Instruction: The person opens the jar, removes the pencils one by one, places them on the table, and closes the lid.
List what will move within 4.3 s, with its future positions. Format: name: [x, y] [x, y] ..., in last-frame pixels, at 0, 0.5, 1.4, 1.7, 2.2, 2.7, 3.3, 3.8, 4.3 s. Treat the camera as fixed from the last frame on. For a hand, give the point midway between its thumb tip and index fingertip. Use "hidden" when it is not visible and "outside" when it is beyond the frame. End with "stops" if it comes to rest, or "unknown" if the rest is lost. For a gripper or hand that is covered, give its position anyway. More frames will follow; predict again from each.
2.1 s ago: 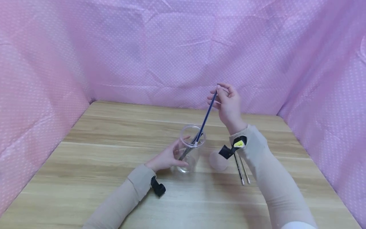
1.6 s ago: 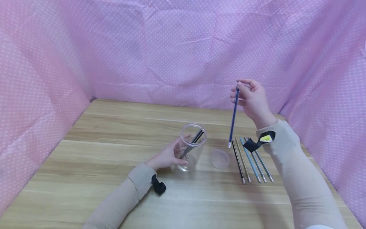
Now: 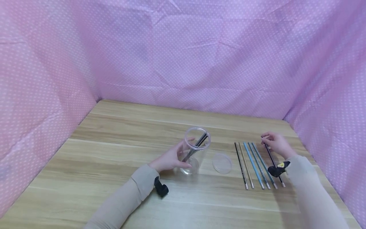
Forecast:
dark blue pencil: [273, 162] [273, 164] [271, 165] [269, 164] [268, 164] stops
right hand: [262, 138] [261, 142] [259, 146] [257, 146] [256, 145] [256, 145] [257, 139] [243, 138] [229, 139]

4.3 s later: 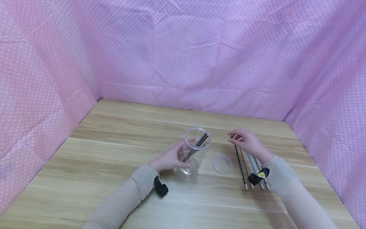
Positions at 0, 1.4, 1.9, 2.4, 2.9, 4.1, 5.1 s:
gray-teal striped pencil: [194, 147] [194, 147] [194, 147] [194, 147] [192, 149] [188, 151] [194, 136]
right hand: [229, 139] [209, 138] [208, 138] [205, 139] [200, 141] [192, 139] [198, 117]

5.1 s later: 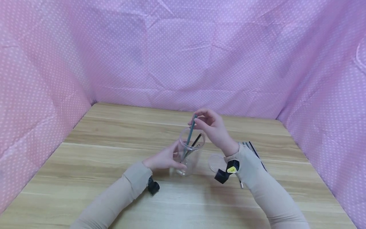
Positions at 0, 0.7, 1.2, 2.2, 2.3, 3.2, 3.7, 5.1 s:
gray-teal striped pencil: [189, 137] [196, 137] [197, 138] [206, 125] [207, 123] [243, 151] [261, 150] [272, 163]
right hand: [192, 118] [196, 111] [196, 111] [215, 96] [216, 96] [234, 119] [250, 125] [258, 143]

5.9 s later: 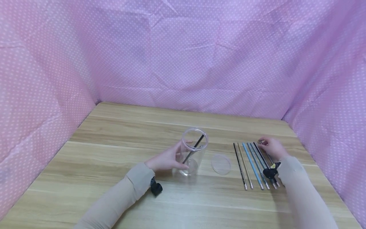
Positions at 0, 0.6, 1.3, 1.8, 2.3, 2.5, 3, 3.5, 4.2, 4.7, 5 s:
right hand: [259, 144] [257, 145] [260, 141] [244, 137] [225, 141] [219, 140] [212, 138] [207, 139] [204, 140] [204, 142] [200, 144]

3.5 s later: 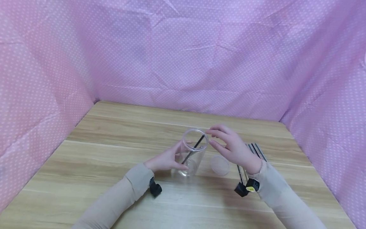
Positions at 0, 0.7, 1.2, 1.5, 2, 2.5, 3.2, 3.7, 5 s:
black pencil: [193, 149] [193, 149] [192, 150] [191, 151] [186, 151] [184, 151] [189, 146] [196, 136] [200, 130]
right hand: [206, 138] [203, 139] [203, 141] [199, 143] [191, 139] [188, 141] [192, 129] [201, 112] [209, 103]

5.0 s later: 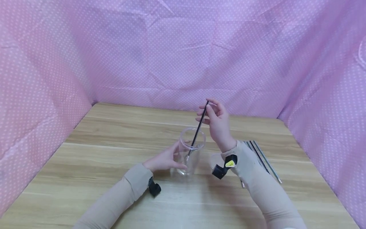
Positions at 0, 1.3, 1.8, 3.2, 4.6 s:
black pencil: [198, 129] [232, 140] [256, 150] [271, 161] [270, 162]
right hand: [205, 102] [231, 115] [248, 127] [262, 142] [259, 144]

